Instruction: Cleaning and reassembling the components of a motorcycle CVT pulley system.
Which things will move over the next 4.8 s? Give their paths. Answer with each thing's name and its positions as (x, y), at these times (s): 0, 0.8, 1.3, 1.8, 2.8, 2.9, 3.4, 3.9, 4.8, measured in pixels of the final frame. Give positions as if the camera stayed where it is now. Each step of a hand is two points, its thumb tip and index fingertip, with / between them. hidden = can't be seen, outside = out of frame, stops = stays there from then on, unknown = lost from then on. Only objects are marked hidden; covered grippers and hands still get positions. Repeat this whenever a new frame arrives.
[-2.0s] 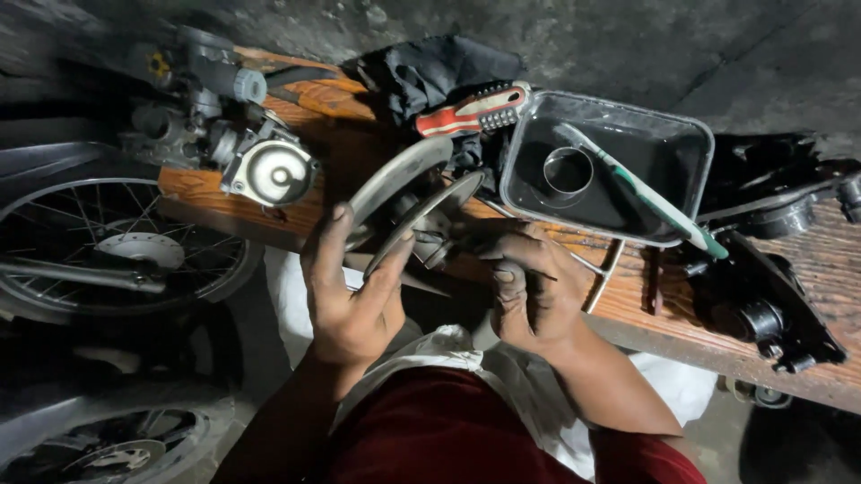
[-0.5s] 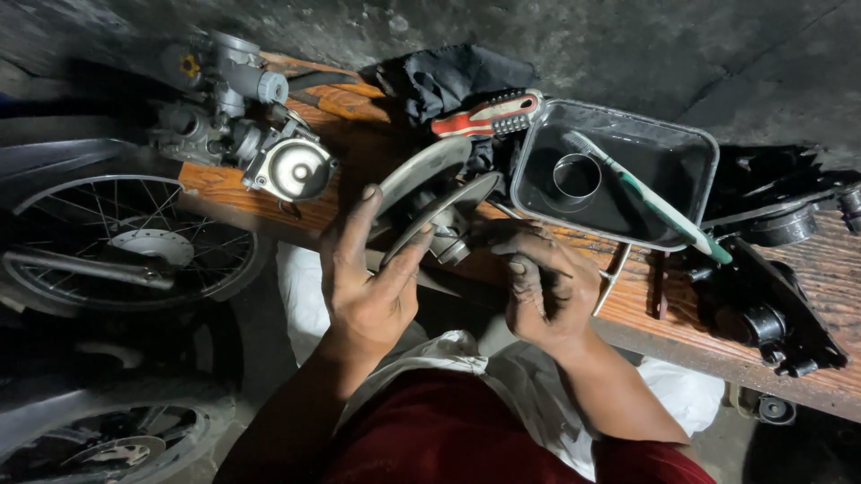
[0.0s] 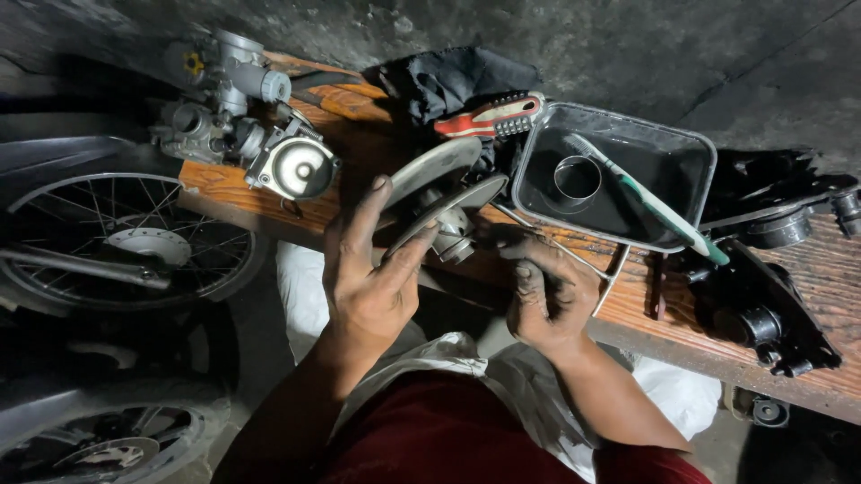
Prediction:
steel pulley half with long shaft: (424, 176) (429, 176) (429, 173) (436, 172) (438, 173) (436, 176) (442, 166) (408, 222) (404, 221)
steel pulley half with slotted hub: (448, 218) (451, 219) (450, 218) (452, 218) (454, 222) (458, 221) (453, 227) (453, 237) (450, 220)
left hand: (424, 239)/(443, 223) (427, 241)/(440, 225) (425, 238)/(441, 224) (427, 233)/(442, 227) (458, 246)/(387, 194) (432, 246)/(368, 162) (451, 185)/(440, 201) (410, 285)/(374, 213) (419, 276)/(396, 252)
right hand: (525, 262)/(510, 250) (529, 264)/(504, 251) (542, 236)/(514, 235) (524, 273)/(498, 257) (547, 263)/(523, 245) (548, 262)/(526, 242) (504, 278)/(482, 269) (510, 231)/(468, 241) (505, 228)/(464, 240)

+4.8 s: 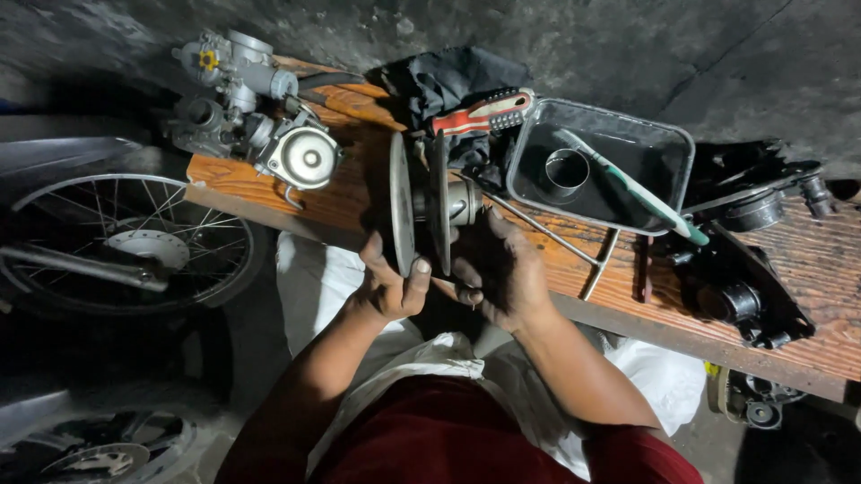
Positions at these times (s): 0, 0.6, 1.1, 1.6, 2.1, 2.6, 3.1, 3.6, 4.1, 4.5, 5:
steel pulley half with long shaft: (405, 204) (401, 195) (414, 198) (416, 198) (421, 192) (417, 190) (414, 190) (423, 198) (431, 224) (411, 202) (407, 207)
steel pulley half with slotted hub: (448, 203) (444, 192) (455, 193) (458, 193) (461, 188) (457, 187) (454, 189) (456, 207) (469, 232) (477, 220) (490, 222)
left hand: (419, 259)/(397, 234) (423, 250)/(382, 204) (434, 256)/(401, 215) (443, 257)/(410, 221) (441, 247)/(411, 214) (444, 248)/(410, 213) (434, 248)/(394, 207) (423, 248)/(393, 211) (441, 266)/(398, 240) (425, 243)/(379, 216) (419, 248)/(367, 221)
right hand: (500, 212)/(461, 226) (506, 246)/(508, 208) (500, 261)/(506, 229) (571, 175)/(594, 151) (539, 232)/(548, 207) (490, 266)/(489, 219) (508, 254)/(513, 213) (455, 246)/(476, 178) (483, 260)/(478, 206) (485, 248)/(504, 197) (505, 231)/(508, 206)

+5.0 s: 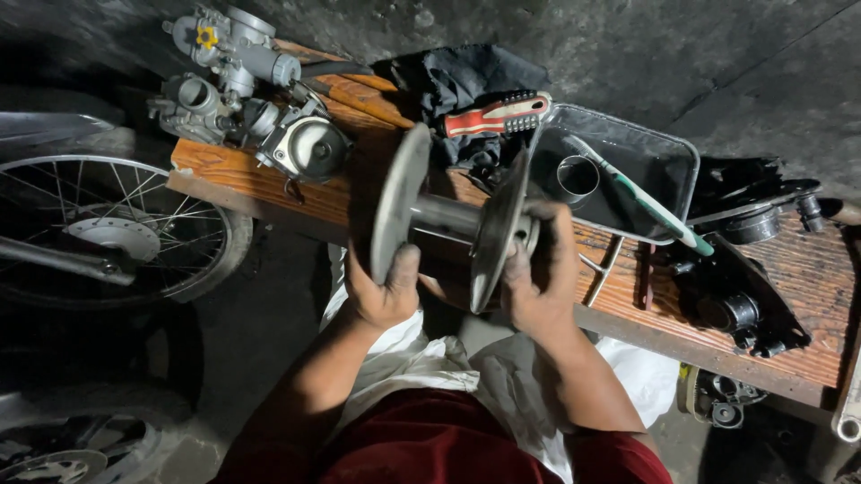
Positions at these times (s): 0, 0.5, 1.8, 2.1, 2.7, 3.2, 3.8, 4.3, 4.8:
steel pulley half with long shaft: (402, 206) (388, 191) (431, 200) (424, 200) (444, 202) stops
steel pulley half with slotted hub: (503, 231) (572, 230) (592, 215) (580, 216) (634, 196) (672, 186) (624, 127) (632, 138) (640, 151)
green and white toothbrush: (640, 196) (640, 196) (640, 196) (640, 196) (640, 196) (710, 193) (786, 189) (801, 169) (674, 163)
left hand: (418, 251)/(365, 220) (378, 245)/(359, 211) (416, 216)/(373, 250) (406, 226)/(365, 249) (563, 200)/(552, 188) (586, 226)/(629, 205) (561, 162)/(573, 144) (551, 135)/(578, 123) (572, 124)/(602, 121)
right hand: (518, 242)/(518, 215) (581, 249)/(585, 211) (556, 201)/(559, 195) (563, 204)/(566, 198) (627, 204)/(632, 191) (712, 224)/(734, 196) (758, 251)/(802, 227) (769, 244)/(807, 208) (673, 207)/(682, 177)

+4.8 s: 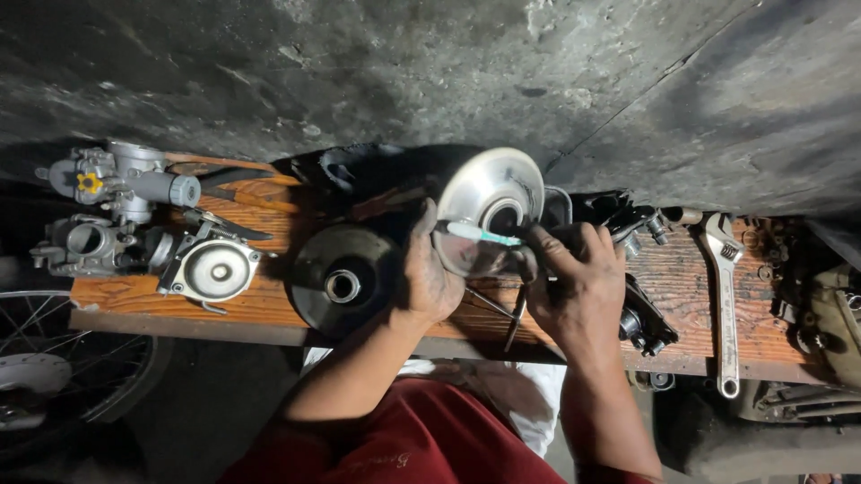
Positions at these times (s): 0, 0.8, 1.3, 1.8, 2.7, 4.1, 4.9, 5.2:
steel pulley half with slotted hub: (490, 212) (496, 213) (497, 215) (472, 198) (479, 207) (476, 207) (491, 217) (493, 217)
green and white toothbrush: (503, 239) (499, 259) (525, 229) (539, 260) (546, 265) (518, 301) (509, 234) (489, 249)
left hand: (431, 202)/(456, 191) (435, 208)/(456, 203) (444, 209)/(472, 203) (406, 195)/(432, 183) (406, 196)/(444, 186) (403, 200)/(437, 188) (425, 211)/(449, 205) (433, 214)/(450, 212)
right hand: (523, 256)/(523, 232) (522, 271)/(521, 255) (543, 247)/(545, 232) (554, 275)/(557, 258) (567, 283)/(565, 264) (539, 318)/(537, 297) (524, 258)/(528, 236) (508, 266)/(510, 248)

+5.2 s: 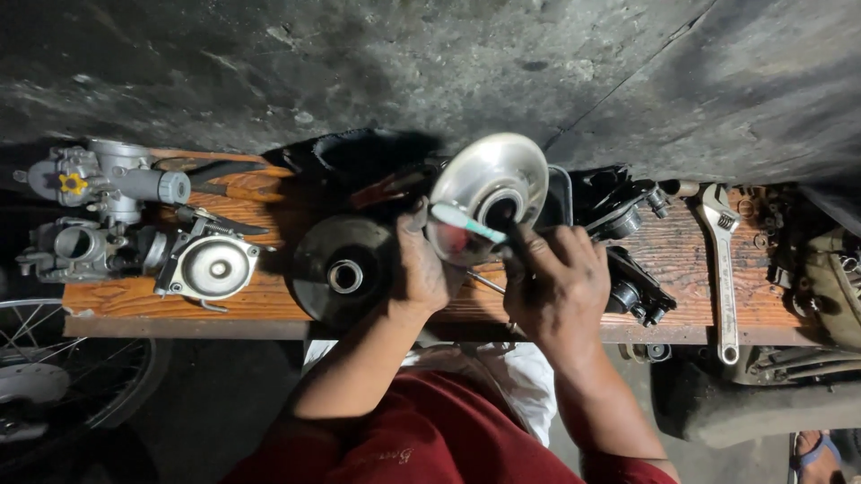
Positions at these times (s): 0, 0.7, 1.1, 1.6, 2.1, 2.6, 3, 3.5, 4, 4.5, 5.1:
steel pulley half with slotted hub: (488, 200) (493, 207) (491, 213) (494, 214) (468, 198) (457, 187) (492, 200) (484, 186) (467, 185) (455, 179) (458, 181)
green and white toothbrush: (487, 233) (562, 192) (487, 239) (531, 202) (556, 212) (587, 197) (509, 206) (513, 249) (553, 236) (511, 272) (552, 254)
left hand: (427, 200)/(444, 197) (434, 209)/(451, 206) (419, 228)/(422, 222) (431, 226)/(445, 233) (407, 217)/(418, 209) (394, 206)/(412, 189) (434, 199)/(461, 182) (414, 178)/(448, 169) (397, 193)/(422, 175) (387, 192)/(409, 168) (390, 191)/(412, 168)
right hand: (507, 249)/(509, 231) (571, 215)/(572, 204) (504, 252)/(507, 236) (543, 221)/(546, 208) (577, 238)/(582, 230) (604, 230)/(611, 217) (536, 223)/(530, 190) (546, 254)/(538, 236) (574, 258)/(579, 227) (525, 288)/(526, 272) (559, 269)/(556, 255)

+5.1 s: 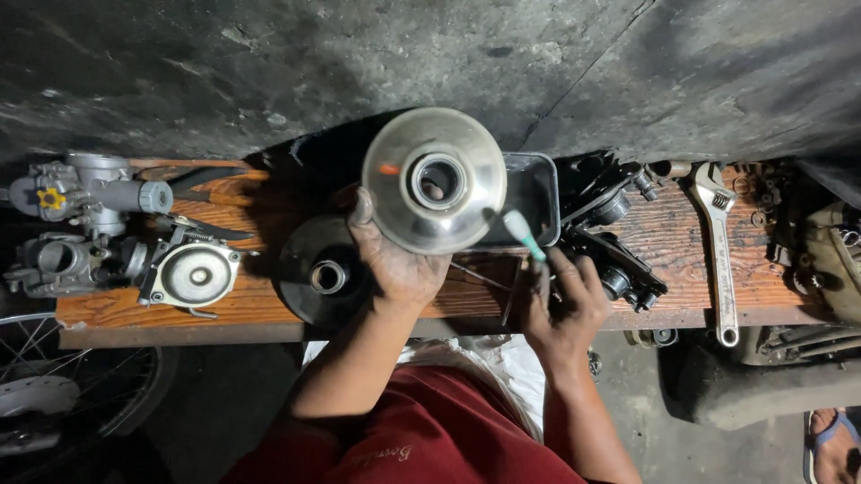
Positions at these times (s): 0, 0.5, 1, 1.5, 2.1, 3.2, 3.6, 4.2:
steel pulley half with slotted hub: (435, 180) (442, 189) (444, 191) (453, 194) (458, 197) (438, 191) (438, 191) (454, 195)
green and white toothbrush: (534, 249) (540, 213) (547, 215) (543, 215) (539, 218) (531, 198) (517, 206) (494, 221)
left hand: (366, 193)/(388, 169) (366, 194)/(390, 176) (369, 195)/(395, 177) (380, 204)/(403, 183) (390, 205)/(412, 190) (385, 231)/(391, 206) (381, 224)/(394, 198) (404, 226)/(405, 215)
right hand: (541, 264)/(538, 249) (541, 234)/(542, 217) (547, 238)/(541, 223) (545, 238)/(541, 221) (540, 236)/(539, 221) (547, 227)/(555, 218) (529, 240)/(527, 230) (513, 246)/(508, 221)

